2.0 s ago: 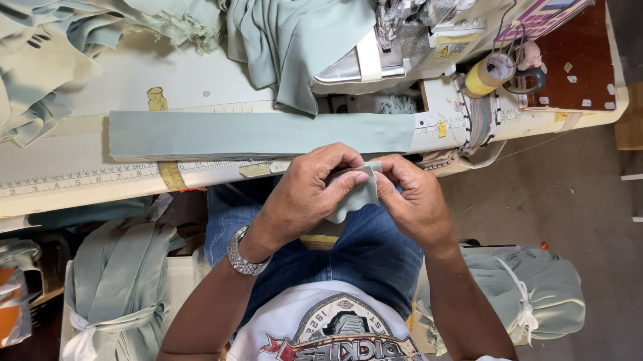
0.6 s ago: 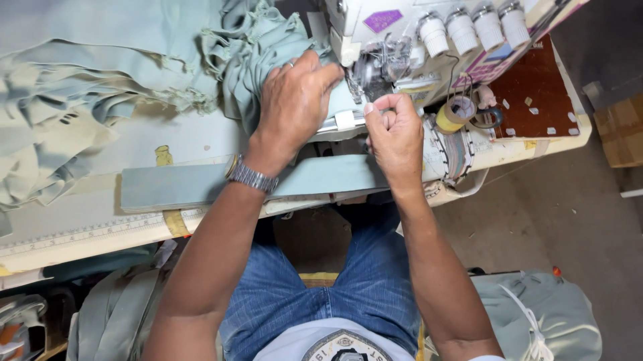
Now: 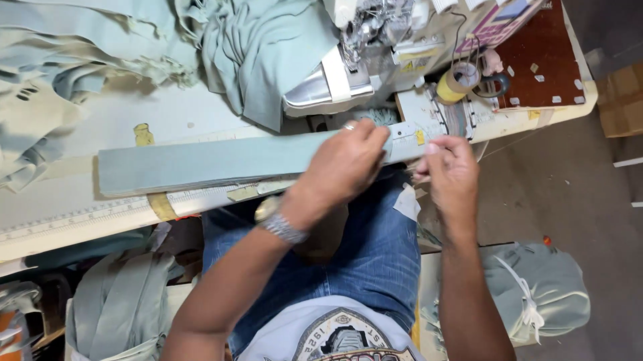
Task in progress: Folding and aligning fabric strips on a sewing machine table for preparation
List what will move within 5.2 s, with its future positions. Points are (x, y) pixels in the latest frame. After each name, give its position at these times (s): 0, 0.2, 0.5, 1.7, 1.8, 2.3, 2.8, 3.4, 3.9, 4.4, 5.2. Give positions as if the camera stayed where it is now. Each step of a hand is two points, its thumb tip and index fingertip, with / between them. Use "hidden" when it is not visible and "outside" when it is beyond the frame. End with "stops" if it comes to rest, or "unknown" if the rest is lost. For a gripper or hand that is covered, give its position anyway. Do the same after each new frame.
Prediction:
pale green fabric strip: (244, 161) (242, 159) (244, 159) (336, 200) (338, 202) (331, 202) (346, 93) (331, 65) (298, 66) stops
pale green fabric strip: hidden hidden hidden (239, 159) (239, 159) (239, 159) (239, 159) (239, 159) (249, 162) (251, 161) (330, 185)
left hand: (370, 147)/(375, 138) (382, 142)/(378, 141) (378, 150)/(378, 147) (341, 179)/(343, 175) (343, 177)/(342, 178) (339, 180)/(331, 175) (339, 78)/(347, 82) (325, 35)/(328, 42) (382, 154)/(385, 139) (382, 157)/(378, 145) (314, 171)/(316, 162)
right hand: (432, 147)/(433, 141) (421, 144)/(419, 140) (412, 144)/(401, 147) (351, 177)/(342, 172) (350, 178)/(341, 175) (346, 184)/(333, 180) (375, 94)/(379, 84) (367, 79)/(375, 80) (422, 140)/(425, 134) (388, 153)/(385, 157) (360, 166)/(353, 162)

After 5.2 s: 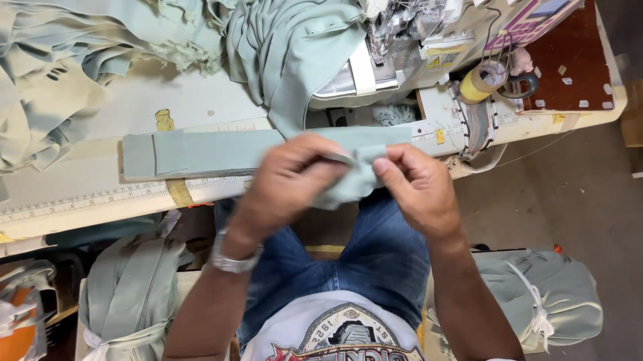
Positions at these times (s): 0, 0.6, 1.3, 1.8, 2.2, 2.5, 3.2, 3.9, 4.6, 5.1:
pale green fabric strip: (347, 178) (357, 188) (373, 80) (355, 51) (332, 28) (321, 64) stops
pale green fabric strip: (251, 151) (251, 151) (251, 151) (251, 151) (251, 151) (283, 149) (356, 136) (361, 171) (474, 228) (342, 190)
left hand: (331, 162)/(335, 154) (369, 170)/(362, 156) (366, 59)/(371, 57) (359, 22)/(349, 30) (329, 18)/(331, 3) (400, 144)/(401, 139) (312, 148)/(325, 120) (365, 177)/(364, 168) (366, 232)/(400, 194) unknown
right hand: (378, 160)/(371, 156) (374, 174)/(360, 172) (394, 77)/(401, 72) (390, 67)/(398, 73) (428, 144)/(432, 140) (434, 141)/(434, 138) (429, 129)/(424, 144) (383, 162)/(377, 159) (610, 219)/(591, 181) (557, 181)/(549, 176)

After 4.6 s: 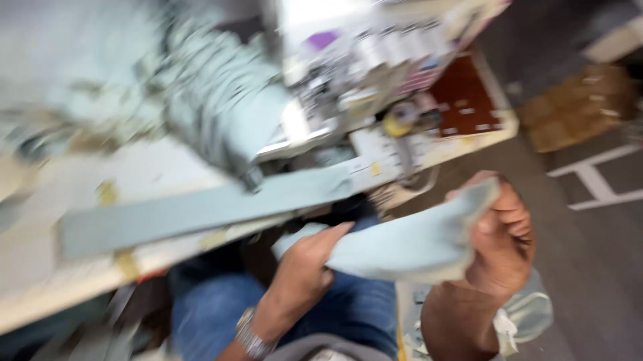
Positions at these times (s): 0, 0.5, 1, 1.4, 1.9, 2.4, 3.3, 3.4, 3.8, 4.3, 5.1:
pale green fabric strip: (402, 246) (290, 232) (314, 234) (307, 240) (309, 210) (305, 135) (258, 114) stops
pale green fabric strip: (206, 211) (206, 211) (206, 211) (206, 211) (206, 211) (206, 211) (206, 211) (222, 209) (227, 207) (261, 182) (308, 239)
right hand: (489, 220)/(475, 193) (470, 193)/(464, 190) (328, 216)/(320, 213) (318, 217)/(308, 218) (325, 180)/(317, 181) (322, 127)/(329, 127) (386, 175)/(386, 173) (379, 175)/(377, 173) (369, 181)/(361, 184) (404, 149)/(411, 169) (322, 217)/(314, 217)

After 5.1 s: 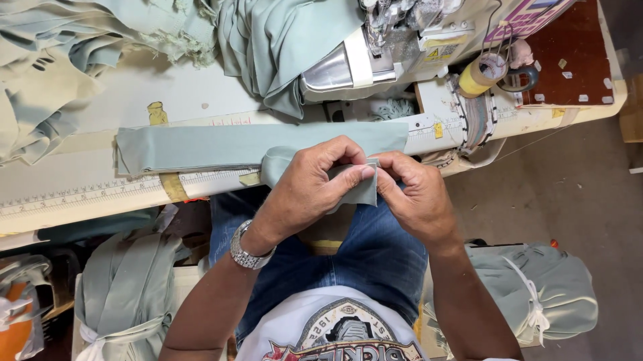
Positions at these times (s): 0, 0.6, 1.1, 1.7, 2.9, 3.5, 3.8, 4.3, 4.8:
pale green fabric strip: (354, 189) (368, 154) (374, 70) (334, 16) (310, 70) (310, 70) (310, 70) (310, 70) hidden
pale green fabric strip: (256, 143) (256, 143) (256, 143) (256, 143) (318, 124) (361, 187) (358, 193) (366, 170) (367, 76)
left hand: (369, 169)/(366, 170) (366, 127)/(368, 113) (367, 42)/(363, 43) (324, 12)/(330, 0) (129, 162)/(154, 114) (362, 171)/(365, 167) (368, 170)/(361, 170) (361, 153)/(360, 134) (357, 56)/(366, 46)
right hand: (371, 168)/(361, 167) (390, 130)/(379, 127) (393, 68)/(398, 68) (431, 131)/(434, 129) (459, 111)/(452, 112) (374, 173)/(363, 167) (369, 172)/(358, 168) (384, 151)/(372, 145) (388, 71)/(394, 68)

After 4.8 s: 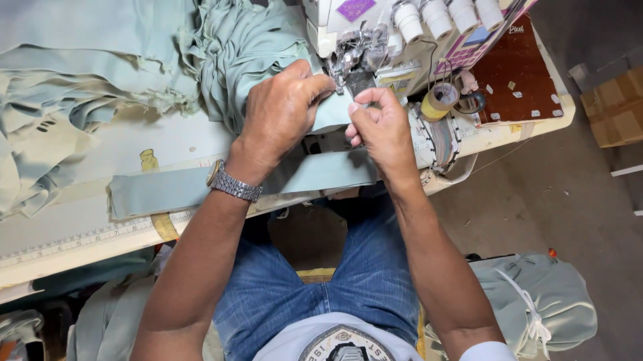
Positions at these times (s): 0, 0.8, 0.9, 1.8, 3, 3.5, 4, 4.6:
pale green fabric strip: (330, 112) (276, 103) stops
pale green fabric strip: (276, 178) (276, 178) (276, 178) (247, 179) (284, 174) (269, 162) (335, 214) (321, 212)
left hand: (322, 95)/(329, 87) (344, 148)/(352, 137) (365, 172)/(367, 158) (361, 167)/(363, 152) (237, 208)/(210, 167) (31, 201)/(40, 147) (328, 202)/(333, 198) (337, 195)/(331, 187)
right hand: (351, 105)/(357, 103) (403, 159)/(404, 155) (396, 158)/(396, 154) (359, 161)/(366, 170) (400, 147)/(391, 149) (494, 144)/(492, 133) (345, 193)/(337, 192) (342, 197)/(330, 201)

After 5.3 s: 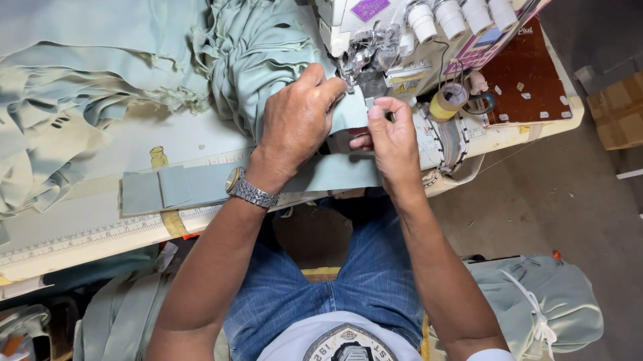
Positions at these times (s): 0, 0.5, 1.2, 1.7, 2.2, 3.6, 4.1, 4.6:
pale green fabric strip: (347, 110) (320, 81) (244, 122) stops
pale green fabric strip: (199, 186) (199, 186) (216, 179) (206, 180) (285, 246) (351, 235) (342, 219) (340, 203)
left hand: (330, 96)/(336, 93) (314, 55)/(313, 59) (164, 176)/(156, 173) (135, 177)/(137, 177) (74, 358)/outside (347, 211)/(345, 211) (342, 203)/(340, 196) (330, 183)/(328, 174)
right hand: (375, 110)/(376, 104) (366, 98)/(377, 95) (396, 202)/(394, 200) (274, 270)/(256, 259) (407, 165)/(394, 146) (357, 199)/(351, 194) (350, 212)/(342, 204) (358, 173)/(351, 170)

